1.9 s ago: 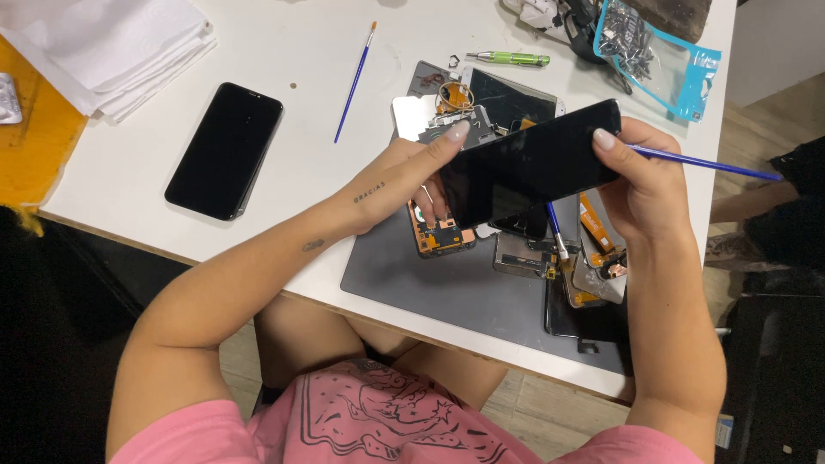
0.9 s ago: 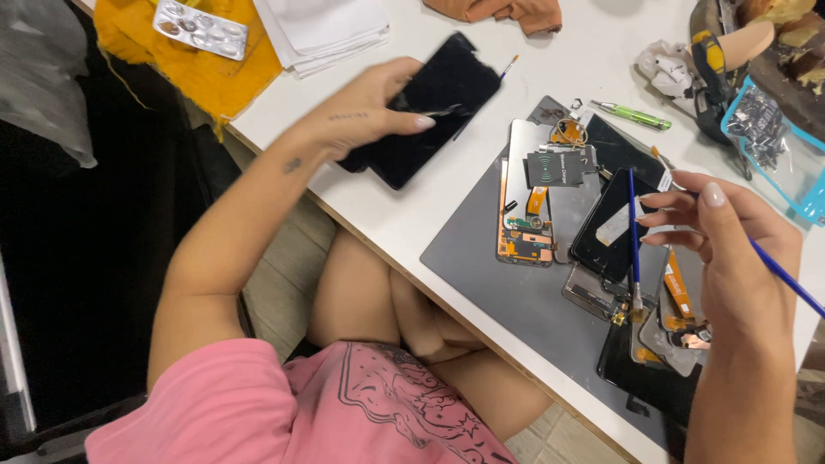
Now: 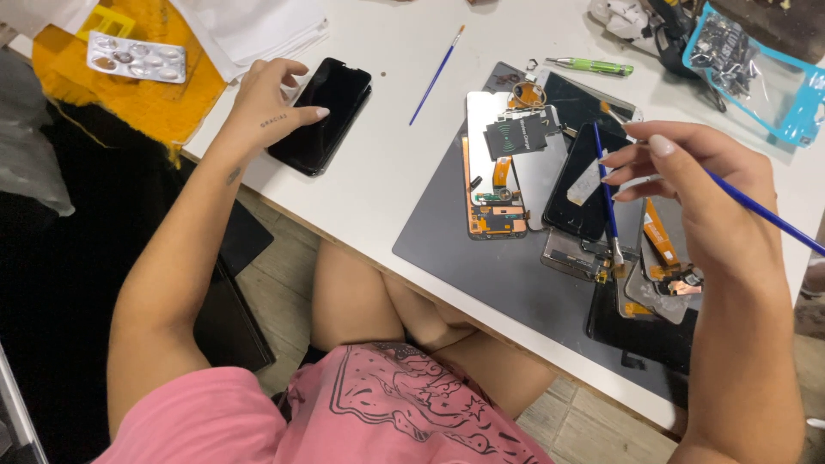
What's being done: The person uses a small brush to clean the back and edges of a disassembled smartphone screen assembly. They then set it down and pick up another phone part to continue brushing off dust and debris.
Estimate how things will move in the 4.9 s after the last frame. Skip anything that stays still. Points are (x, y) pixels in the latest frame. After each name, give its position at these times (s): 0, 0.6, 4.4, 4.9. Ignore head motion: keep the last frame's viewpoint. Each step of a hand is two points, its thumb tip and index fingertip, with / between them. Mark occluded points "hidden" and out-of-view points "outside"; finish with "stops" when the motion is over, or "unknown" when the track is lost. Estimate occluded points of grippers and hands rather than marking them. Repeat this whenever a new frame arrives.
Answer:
blue flat-tipped brush: (715, 179) (594, 178) (443, 95) (443, 95)
black phone screen with tape label: (586, 182) (586, 182) (585, 176) (573, 158)
left hand: (322, 111)/(306, 73) (461, 190)/(460, 155) (586, 199)/(580, 131) (594, 151)/(563, 103)
right hand: (654, 143)/(629, 132) (533, 203)/(519, 198) unknown

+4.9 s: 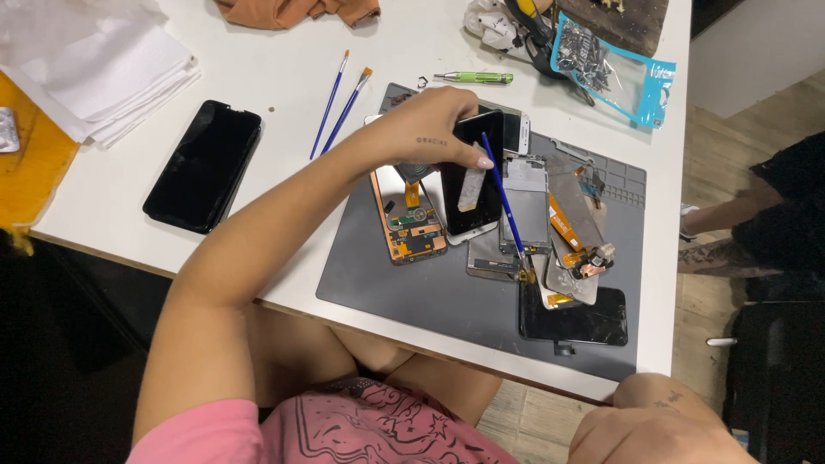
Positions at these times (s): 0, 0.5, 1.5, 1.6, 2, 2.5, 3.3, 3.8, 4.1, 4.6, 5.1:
long blue wide-bristled brush: (505, 206) (505, 206) (505, 206) (505, 206) (465, 253) (527, 194) (535, 227) (554, 220) (566, 225) (566, 259) (584, 201)
black phone screen with tape label: (472, 175) (420, 113) (432, 208) (425, 193) (414, 165) (403, 148) (426, 201) (423, 199) (431, 204) (430, 203) (421, 210)
left hand: (489, 165)/(452, 125) (408, 93)/(393, 92) (431, 214)/(471, 207) (431, 187)/(465, 202) (408, 126)/(453, 172) (389, 112)/(442, 146) (422, 166)/(460, 209) (421, 169)/(461, 218) (436, 201)/(465, 187) (434, 200)/(469, 189) (421, 186)/(463, 219)

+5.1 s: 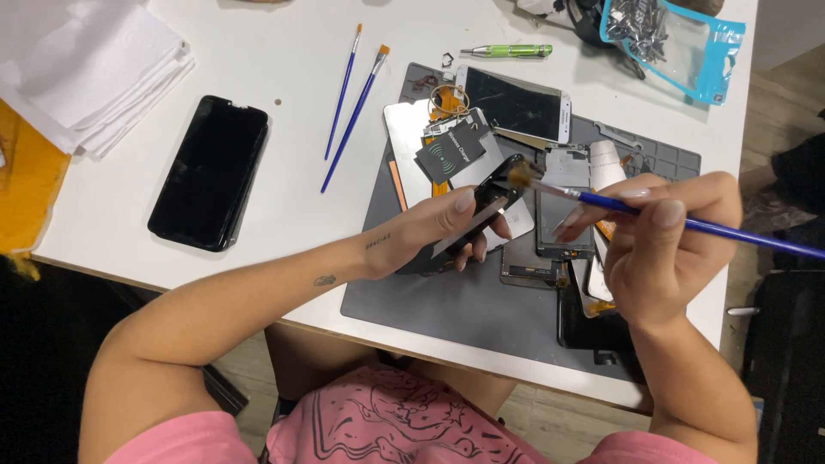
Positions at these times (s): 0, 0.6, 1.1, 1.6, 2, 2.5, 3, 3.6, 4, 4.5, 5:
long blue wide-bristled brush: (670, 218) (684, 254) (639, 243) (654, 233) (657, 246) (681, 217) (677, 222) (685, 232) (672, 259) (617, 294) (625, 288)
black phone screen with tape label: (464, 219) (470, 211) (465, 204) (465, 206) (471, 217) (470, 219) (468, 213) (466, 204) (464, 199) (458, 186) (453, 173)
left hand: (469, 198)/(508, 224) (459, 172)/(513, 233) (451, 162)/(511, 211) (454, 160)/(513, 214) (460, 171)/(511, 237) (457, 175)/(517, 218) (451, 165)/(519, 210) (443, 157)/(511, 199) (440, 155)/(514, 186) (429, 138)/(505, 189) (418, 129)/(492, 176)
right hand: (660, 207)/(648, 201) (618, 227)/(606, 213) (574, 220)/(565, 209) (576, 216)/(566, 207) (585, 229)/(572, 213) (631, 191)/(621, 197) (611, 199)/(603, 210) (587, 217)/(588, 227) (587, 222)/(585, 217) (537, 248)/(525, 256) (533, 261)/(522, 259)

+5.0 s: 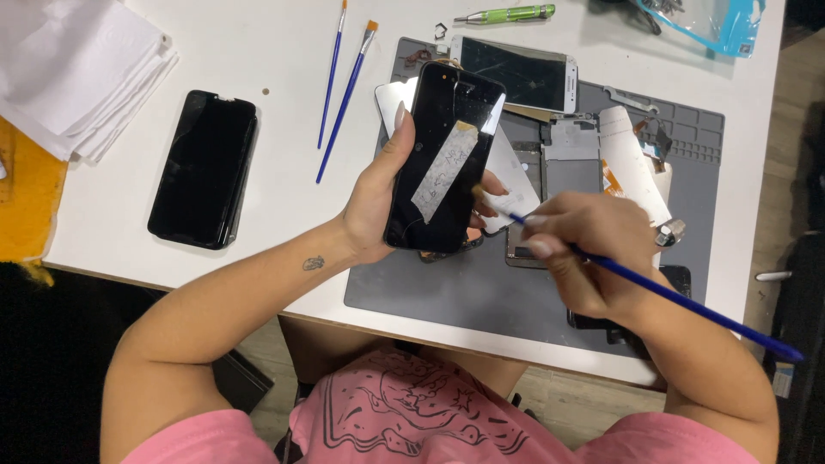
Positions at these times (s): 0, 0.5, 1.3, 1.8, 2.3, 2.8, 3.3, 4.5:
long blue wide-bristled brush: (632, 275) (616, 277) (620, 258) (563, 314) (598, 309) (609, 252) (594, 269) (547, 316)
black phone screen with tape label: (445, 159) (443, 159) (446, 165) (452, 179) (457, 186) (462, 192) (457, 186) (437, 160)
left hand: (404, 115)/(488, 159) (409, 114)/(493, 174) (409, 125)/(496, 195) (426, 147)/(492, 200) (429, 139)/(496, 208) (439, 146)/(498, 209) (441, 146)/(493, 204) (400, 120)/(480, 194)
right hand: (533, 248)/(523, 245) (527, 256)/(519, 251) (546, 244)/(537, 231) (495, 287)/(486, 270) (530, 283)/(510, 255) (559, 245)/(540, 213) (531, 265)/(513, 233) (478, 290)/(476, 276)

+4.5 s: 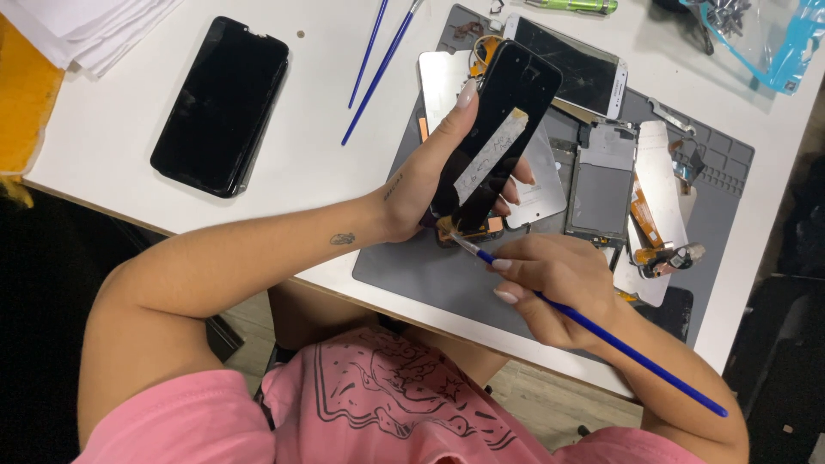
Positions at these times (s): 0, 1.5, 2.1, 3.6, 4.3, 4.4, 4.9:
long blue wide-bristled brush: (580, 320) (638, 270) (523, 245) (511, 274) (468, 291) (468, 291) (469, 304)
black phone screen with tape label: (492, 139) (495, 144) (501, 157) (507, 163) (497, 152) (491, 154) (490, 153)
left hand: (465, 88)/(526, 183) (471, 92)/(530, 190) (488, 110)/(537, 187) (486, 124)/(536, 198) (458, 100)/(538, 177) (457, 102)/(539, 181) (454, 98)/(533, 173)
right hand: (510, 283)/(509, 267) (563, 247)/(554, 269) (463, 239)/(501, 213) (480, 226)/(481, 224) (439, 258)/(466, 203) (433, 252)/(459, 207) (453, 248)/(441, 227)

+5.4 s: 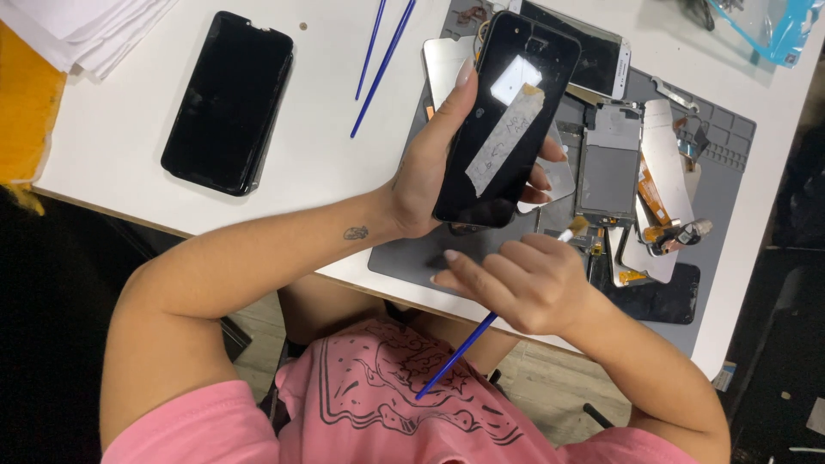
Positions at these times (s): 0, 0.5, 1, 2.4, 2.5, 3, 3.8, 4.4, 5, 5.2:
long blue wide-bristled brush: (500, 308) (515, 263) (506, 278) (512, 296) (514, 294) (537, 272) (531, 280) (522, 279) stops
black phone screen with tape label: (507, 121) (502, 119) (502, 120) (507, 140) (506, 140) (509, 140) (507, 128) stops
left hand: (467, 69)/(555, 145) (462, 66)/(552, 147) (462, 68)/(551, 151) (472, 83)/(555, 148) (472, 82)/(553, 146) (477, 88)/(554, 172) (470, 77)/(551, 149) (474, 91)/(550, 162) stops
right hand: (442, 280)/(466, 264) (465, 224)/(478, 186) (476, 219)/(471, 206) (476, 234)/(475, 227) (473, 236)/(477, 225) (494, 215)/(487, 212) (491, 229)/(489, 217) (494, 219)/(497, 215) (483, 223)/(488, 213) (490, 219)/(492, 214)

